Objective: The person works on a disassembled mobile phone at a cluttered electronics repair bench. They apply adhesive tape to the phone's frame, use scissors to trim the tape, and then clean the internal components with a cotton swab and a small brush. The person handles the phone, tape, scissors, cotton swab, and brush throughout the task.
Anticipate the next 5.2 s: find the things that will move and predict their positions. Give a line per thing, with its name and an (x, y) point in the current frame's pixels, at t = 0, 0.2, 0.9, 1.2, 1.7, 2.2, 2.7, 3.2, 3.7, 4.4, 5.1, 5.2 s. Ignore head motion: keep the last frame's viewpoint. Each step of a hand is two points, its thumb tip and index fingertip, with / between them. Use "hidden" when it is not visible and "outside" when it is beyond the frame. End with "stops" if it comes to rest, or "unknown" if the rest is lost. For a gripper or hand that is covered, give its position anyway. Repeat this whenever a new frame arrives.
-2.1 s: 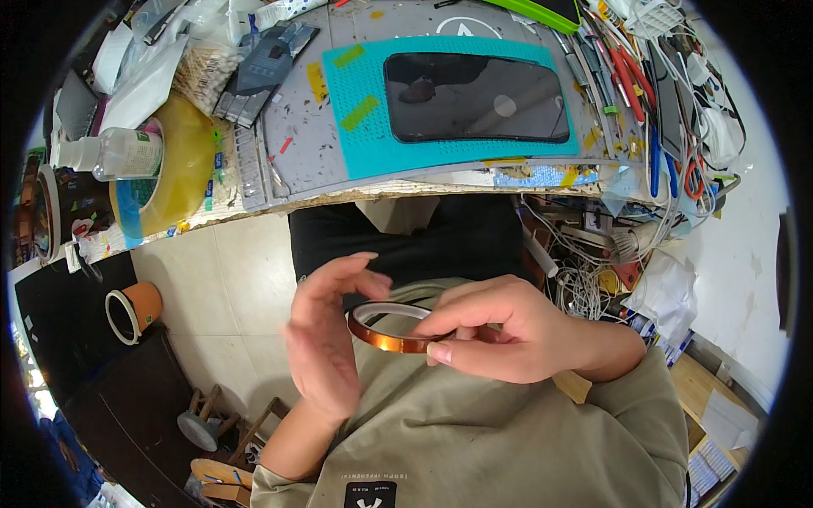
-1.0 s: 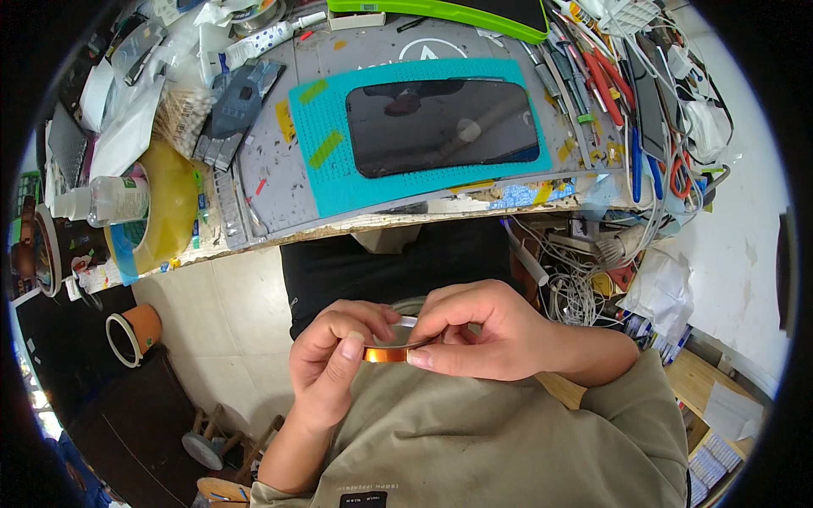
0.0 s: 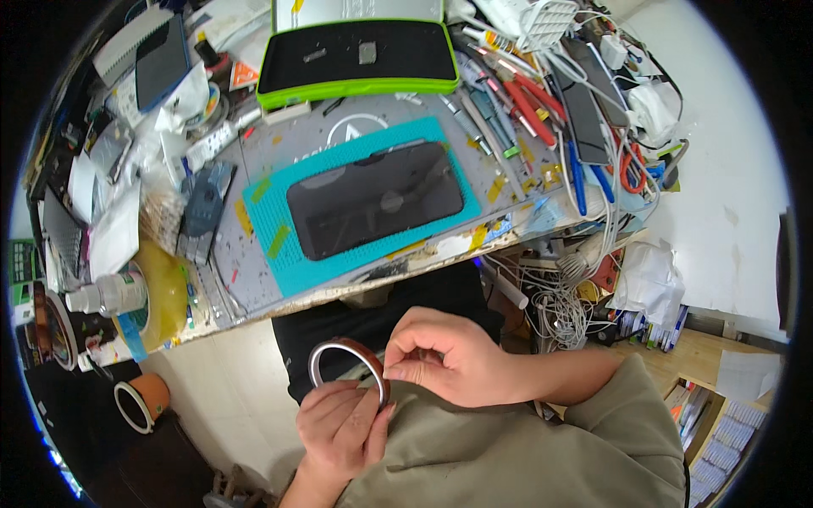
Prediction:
amber tape roll: (348, 375) (353, 374) (355, 371) (353, 371) (362, 372) (344, 388) (356, 367) (357, 363) (350, 362) (291, 374) (236, 358) (238, 360)
orange-handled scissors: (630, 155) (630, 155) (630, 155) (630, 155) (630, 155) (630, 155) (630, 155) (630, 155) (643, 149) (715, 242) (468, 372) (415, 396)
left hand: (388, 405)/(382, 391) (390, 406)/(381, 392) (389, 399)/(382, 387) (385, 398)/(381, 380) (384, 388)/(325, 345) (368, 374)/(364, 351) (357, 380)/(358, 366) (351, 371)/(355, 359) (349, 370)/(354, 357) (246, 388)/(257, 366) (155, 350)/(165, 322) (164, 353)/(175, 324)
right hand: (390, 375)/(394, 367) (386, 375)/(392, 366) (384, 371)/(389, 358) (381, 375)/(382, 360) (386, 357)/(391, 348) (383, 374)/(393, 360) (653, 141)/(653, 126) (618, 156)/(620, 157) (627, 167)/(632, 173) (700, 270)/(694, 251) (480, 358)/(481, 216) (456, 367)/(451, 223)

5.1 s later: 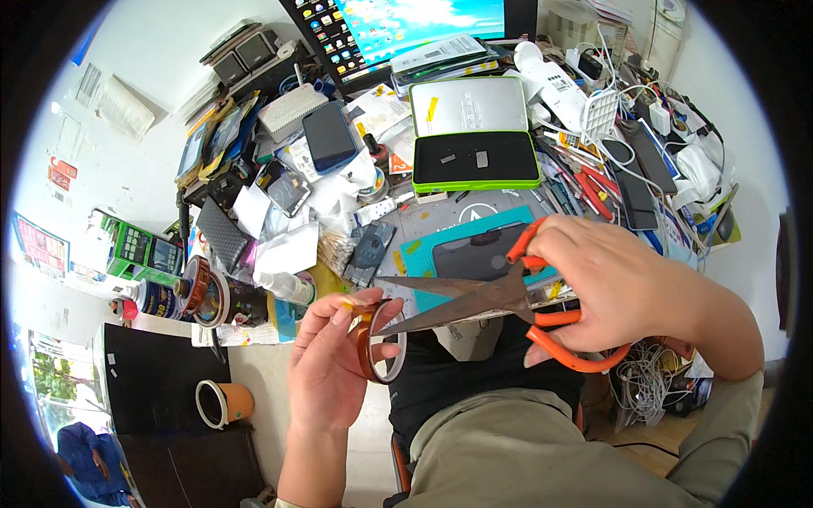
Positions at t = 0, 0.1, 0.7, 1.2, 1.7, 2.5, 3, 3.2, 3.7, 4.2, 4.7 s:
amber tape roll: (381, 340) (381, 342) (398, 340) (407, 348) (396, 371) (253, 314) (205, 288) (191, 280) stops
orange-handled scissors: (511, 295) (492, 299) (488, 320) (481, 335) (499, 339) (697, 212) (689, 211) (689, 201) stops
small strip of amber tape: hidden hidden hidden (382, 348) (392, 359) (393, 357) (393, 355) (477, 351) (507, 344) (526, 332) (530, 315)
left hand: (336, 313)/(350, 299) (341, 317)/(357, 302) (373, 348)/(392, 343) (374, 354)/(394, 348) (379, 364)/(405, 356) (196, 288)/(195, 289) (374, 363)/(390, 346) (466, 355)/(478, 344) (499, 357)/(505, 339) (491, 355)/(478, 313) (450, 300)/(424, 219)
right hand: (540, 355)/(540, 262) (523, 357)/(523, 266) (519, 372)/(527, 297) (515, 368)/(531, 315) (520, 372)/(534, 314) (679, 224)/(697, 228) (685, 203)/(698, 218) (684, 195)/(697, 201) (517, 348)/(515, 326) (539, 329)/(545, 316) (544, 313)/(548, 305)

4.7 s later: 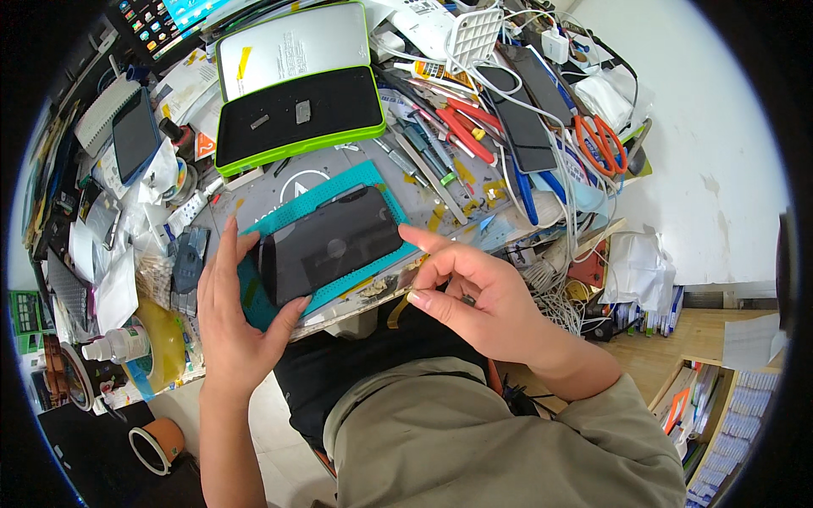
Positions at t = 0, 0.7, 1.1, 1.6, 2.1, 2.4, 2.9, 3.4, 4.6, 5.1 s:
small strip of amber tape: (398, 310) (417, 303) (455, 277) (441, 243) (391, 225) (389, 221) stops
black phone screen panel: (330, 244) (329, 244) (327, 245) (318, 222) (306, 199) (304, 202) stops
left hand: (297, 304)/(231, 216) (300, 297)/(225, 215) (298, 294)/(232, 216) (261, 251)/(251, 226) (221, 222)/(232, 219) (220, 226)/(230, 223) (217, 225)/(235, 242) (216, 225)/(234, 239) (217, 228)/(236, 241) (215, 232)/(233, 233)
right hand: (418, 304)/(420, 292) (439, 287)/(431, 275) (471, 260)/(465, 254) (458, 223)/(459, 221) (403, 211)/(405, 203) (399, 208)/(403, 197) (396, 209)/(402, 200) (400, 209)/(403, 199) (399, 195)/(395, 184) (426, 224)/(406, 221)

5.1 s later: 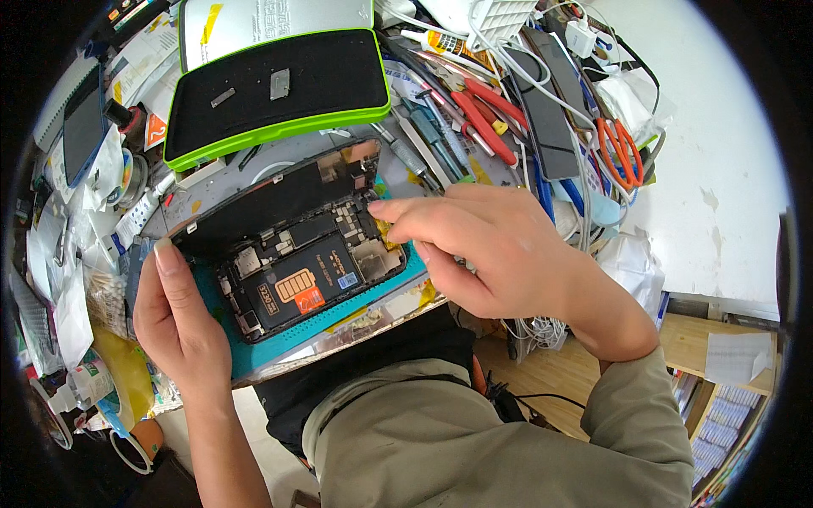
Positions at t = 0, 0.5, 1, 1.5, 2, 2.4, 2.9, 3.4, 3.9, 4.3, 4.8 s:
black phone screen panel: (274, 204) (275, 204) (282, 199) (286, 193) (290, 203) stops
left hand: (165, 250)/(190, 244) (166, 255)/(195, 269) (186, 239)/(200, 263) (220, 239)/(208, 242) (235, 257)/(213, 249) (235, 263)/(212, 251) stops
right hand: (433, 239)/(410, 237) (451, 288)/(432, 285) (332, 347)/(308, 256) (317, 380)/(305, 258) (351, 309)/(304, 258) (345, 301)/(296, 264) (330, 271)/(310, 260) (329, 279)/(311, 264) (351, 323)/(337, 252) (335, 367)/(327, 257) (331, 381)/(316, 247)

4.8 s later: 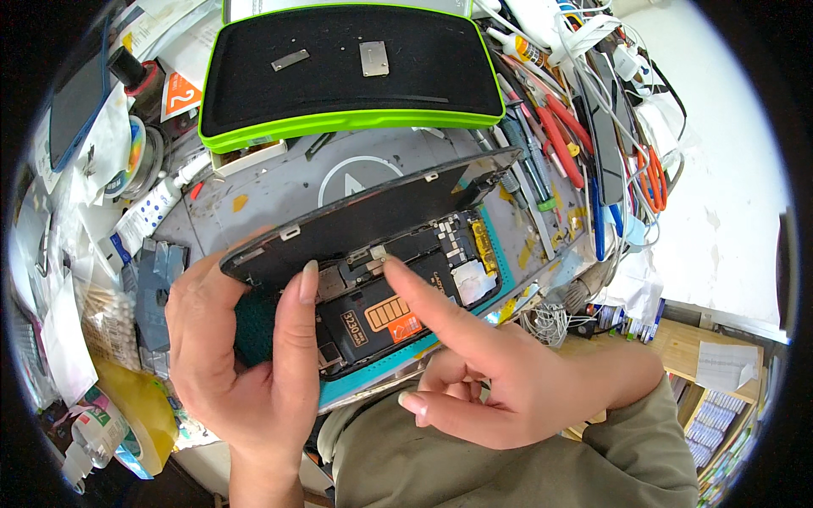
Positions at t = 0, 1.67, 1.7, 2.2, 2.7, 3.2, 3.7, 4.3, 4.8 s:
black phone screen panel: (372, 215) (368, 213) (368, 208) (367, 202) stops
left hand: (298, 279)/(265, 263) (291, 281)/(257, 262) (287, 280)/(252, 263) stops
right hand: (416, 408)/(400, 261) (465, 385)/(416, 266) (455, 388)/(411, 269) (456, 364)/(399, 272) (419, 389)/(387, 273) (450, 335)/(391, 269) (432, 392)/(377, 273) (418, 380)/(369, 270) (428, 345)/(387, 269)

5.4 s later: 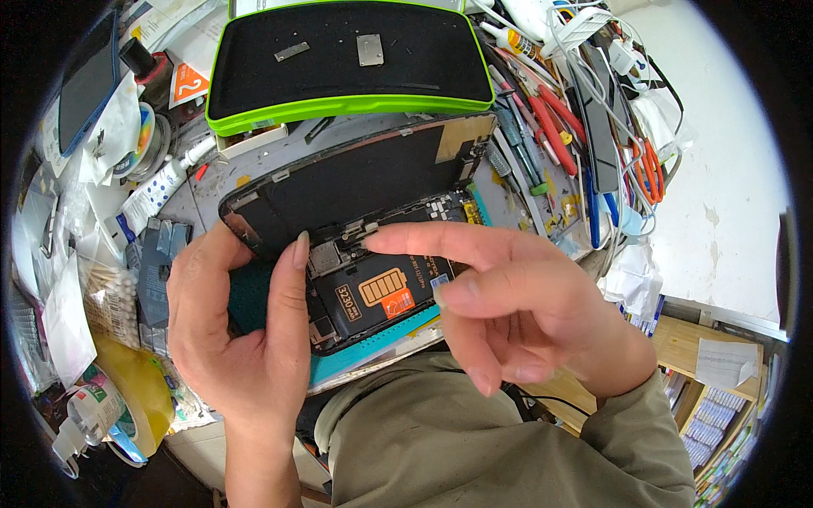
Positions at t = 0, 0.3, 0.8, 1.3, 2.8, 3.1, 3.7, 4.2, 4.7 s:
black phone screen panel: (357, 180) (363, 199) (343, 219) (332, 224) (361, 231) (359, 232) (345, 205) (311, 173) (242, 217)
left hand: (288, 249)/(248, 237) (285, 255)/(249, 251) (299, 262)/(300, 228) (291, 263)/(288, 225) (311, 265)/(312, 226) (310, 266)/(311, 227) (299, 251)/(291, 226) (260, 233)/(247, 203) (161, 299)/(197, 266)
right hand: (451, 288)/(387, 251) (469, 341)/(407, 270) (433, 357)/(373, 273) (480, 334)/(453, 218) (517, 282)/(448, 213) (514, 280)/(438, 223) (473, 325)/(432, 247) (407, 337)/(436, 312) (428, 333)/(428, 282)

